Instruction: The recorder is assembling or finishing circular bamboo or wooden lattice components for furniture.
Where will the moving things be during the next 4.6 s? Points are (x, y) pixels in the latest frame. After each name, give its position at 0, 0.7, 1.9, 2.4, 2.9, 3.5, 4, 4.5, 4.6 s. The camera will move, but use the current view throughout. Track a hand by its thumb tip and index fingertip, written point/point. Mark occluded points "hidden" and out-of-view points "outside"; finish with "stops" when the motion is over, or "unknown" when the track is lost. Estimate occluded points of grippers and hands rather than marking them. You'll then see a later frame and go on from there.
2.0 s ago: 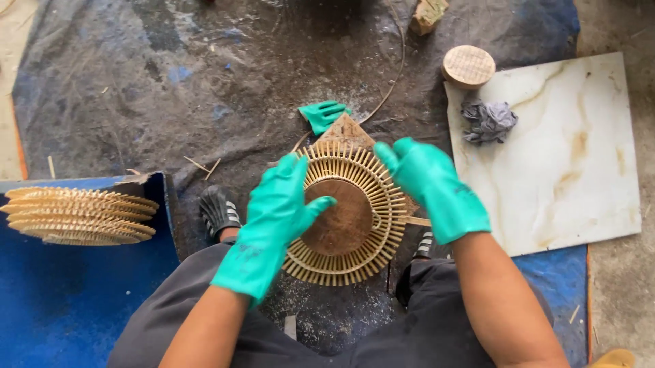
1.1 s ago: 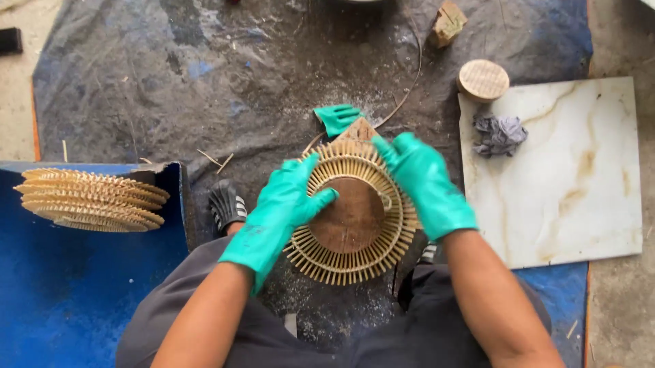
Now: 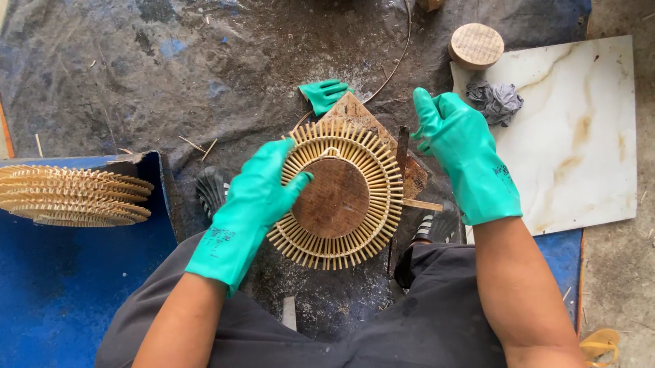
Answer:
round bamboo spoke lattice with wooden center disc: (331, 197) (329, 207) (330, 213) (329, 210) (337, 200) (340, 207) (331, 192) (342, 211) (349, 217)
left hand: (298, 169)/(274, 139) (331, 169)/(317, 139) (291, 152)/(295, 139) (336, 178)/(320, 140) (333, 166)/(320, 138) (270, 146)/(283, 144) (266, 147)/(275, 150) (294, 221)/(273, 189) (305, 228)/(281, 194)
right hand: (416, 97)/(424, 119) (380, 141)/(397, 152) (408, 116)/(426, 124) (352, 160)/(377, 166) (345, 137)/(369, 142) (421, 113)/(434, 135) (414, 117)/(429, 146) (400, 195)/(412, 216) (401, 191)/(399, 208)

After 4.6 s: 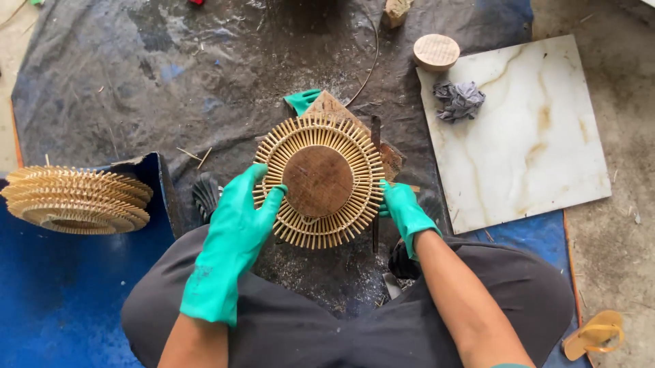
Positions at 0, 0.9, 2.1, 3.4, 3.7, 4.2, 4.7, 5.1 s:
round bamboo spoke lattice with wooden center disc: (317, 181) (324, 182) (325, 181) (315, 197) (315, 197) (304, 183) (306, 187) (307, 177)
long dark machete knife: (376, 182) (376, 182) (402, 177) (435, 158) (387, 150) (400, 141) stops
flat bamboo stick: (407, 188) (407, 188) hidden (360, 173) (356, 178) (377, 174) stops
left hand: (278, 188)/(258, 162) (310, 183)/(290, 156) (307, 169)/(298, 160) (300, 168)/(302, 159) (320, 180)/(317, 166) (326, 206)/(291, 157) (324, 208)/(293, 155) (326, 205)/(298, 148)
right hand: (374, 182)/(376, 200) (368, 199)/(378, 202) (393, 182)/(404, 168) (395, 179)/(402, 138) (379, 177)/(381, 181) (393, 171)/(407, 175) stops

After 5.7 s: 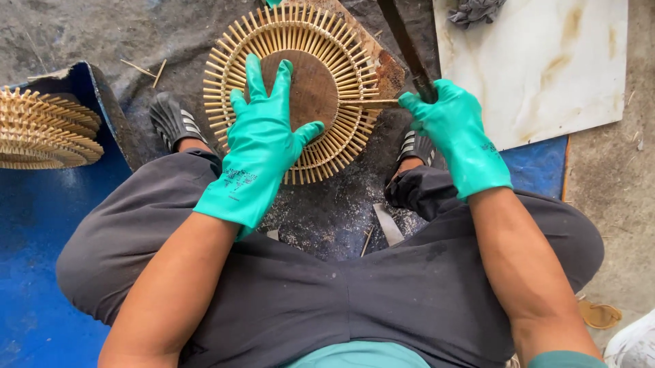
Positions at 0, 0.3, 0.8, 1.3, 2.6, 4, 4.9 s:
long dark machete knife: (411, 56) (414, 53) (415, 53) (416, 235) (400, 231) (427, 145) (379, 231)
flat bamboo stick: (381, 102) (380, 99) (380, 95) (382, 169) (377, 199) (397, 119) (371, 210)
left hand: (316, 132)/(281, 63) (318, 130)/(280, 62) (317, 139)/(291, 68) (322, 126)/(284, 59) (315, 138)/(305, 71) (323, 127)/(296, 60) (323, 127)/(298, 61)
right hand: (405, 96)/(416, 101) (404, 94)/(414, 97) (401, 90)/(414, 91) (419, 157)/(388, 174) (386, 179)/(359, 196) (403, 116)/(414, 129) (372, 189)/(344, 196)

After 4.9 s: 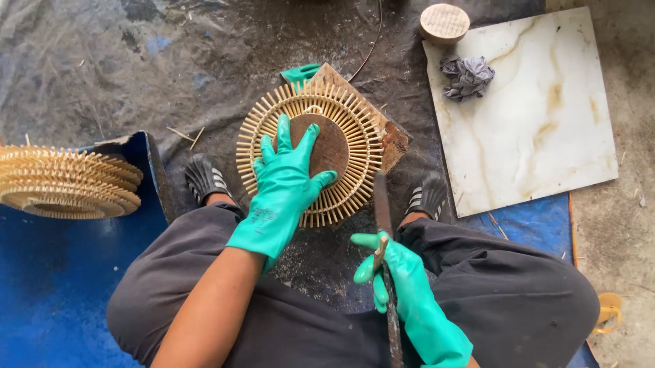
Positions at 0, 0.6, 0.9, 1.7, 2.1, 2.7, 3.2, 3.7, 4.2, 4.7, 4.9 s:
long dark machete knife: (388, 274) (394, 267) (412, 248) (425, 153) (423, 167) (474, 211) (479, 213) (500, 190) (445, 151) (480, 234) (481, 239)
flat bamboo stick: (380, 254) (390, 235) (400, 212) (395, 163) (392, 173) (373, 202) (373, 203) (395, 189) (399, 168) (371, 210) (371, 213)
left hand: (335, 179)/(313, 125) (333, 183)/(318, 131) (330, 186)/(323, 135) (333, 181)/(317, 128) (327, 186)/(321, 133) (333, 186)/(321, 131) (332, 190)/(325, 136) (326, 193)/(332, 141) (335, 190)/(327, 137) (334, 186)/(326, 131) (335, 185)/(327, 130)
right hand: (380, 234)/(355, 241) (386, 220)/(356, 225) (411, 197)/(388, 212) (402, 160)/(422, 161) (401, 169)/(415, 173) (399, 189)/(385, 187) (398, 191)/(386, 191) (413, 180)/(407, 173) (409, 167)/(424, 175) (400, 201)/(391, 195) (398, 205)/(388, 195)

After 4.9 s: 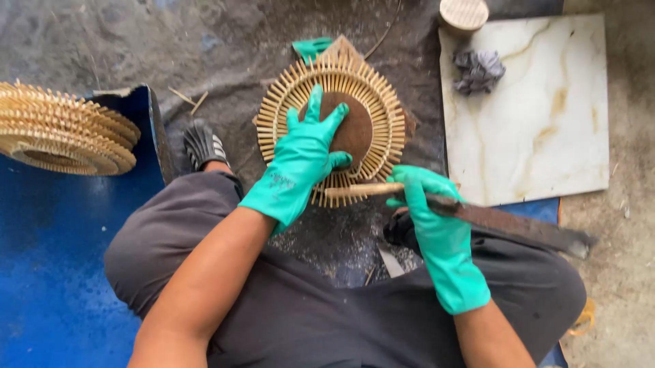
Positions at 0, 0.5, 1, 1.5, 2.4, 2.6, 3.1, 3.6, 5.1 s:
long dark machete knife: (493, 220) (493, 221) (520, 199) (464, 141) (515, 199) (519, 198) (480, 141) (454, 139) (409, 248)
flat bamboo stick: (384, 188) (387, 191) (403, 178) (412, 150) (409, 181) (414, 180) (421, 148) (413, 147) (393, 239)
left hand: (346, 160)/(344, 102) (345, 164)/(344, 107) (332, 161)/(352, 120) (348, 167)/(341, 108) (341, 168)/(342, 110) (339, 167)/(344, 112) (345, 167)/(337, 115) stops
right hand: (413, 181)/(403, 171) (413, 184)/(408, 176) (429, 168)/(424, 158) (422, 148)/(435, 157) (424, 170)/(418, 163) (429, 168)/(425, 161) (436, 139)/(442, 149) (419, 147)/(433, 156) (405, 202)/(386, 194)

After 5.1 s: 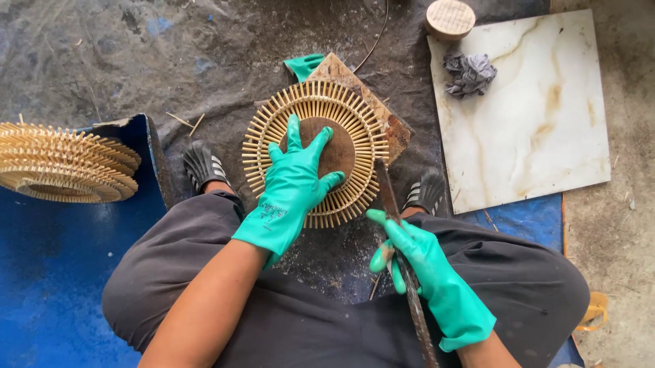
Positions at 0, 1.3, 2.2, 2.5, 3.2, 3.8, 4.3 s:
round bamboo spoke lattice with wooden center disc: (316, 153) (314, 154) (311, 154) (311, 154) (312, 142) (318, 138) (320, 142)
long dark machete knife: (405, 266) (385, 255) (449, 136) (430, 140) (427, 133) (431, 134) (478, 134)
flat bamboo stick: (389, 258) (367, 245) (400, 152) (403, 155) (408, 150) (413, 149) (416, 151)
left hand: (338, 183)/(328, 133) (338, 184)/(323, 131) (336, 179)/(316, 126) (335, 185)/(320, 128) (339, 173)/(319, 121) (339, 178)/(324, 118) (335, 183)/(329, 124)
right hand: (398, 220)/(380, 212) (382, 218)/(365, 210) (412, 149)/(427, 154) (402, 151)/(420, 152) (402, 146)/(421, 149) (409, 144)/(423, 148) (431, 152)/(441, 153)

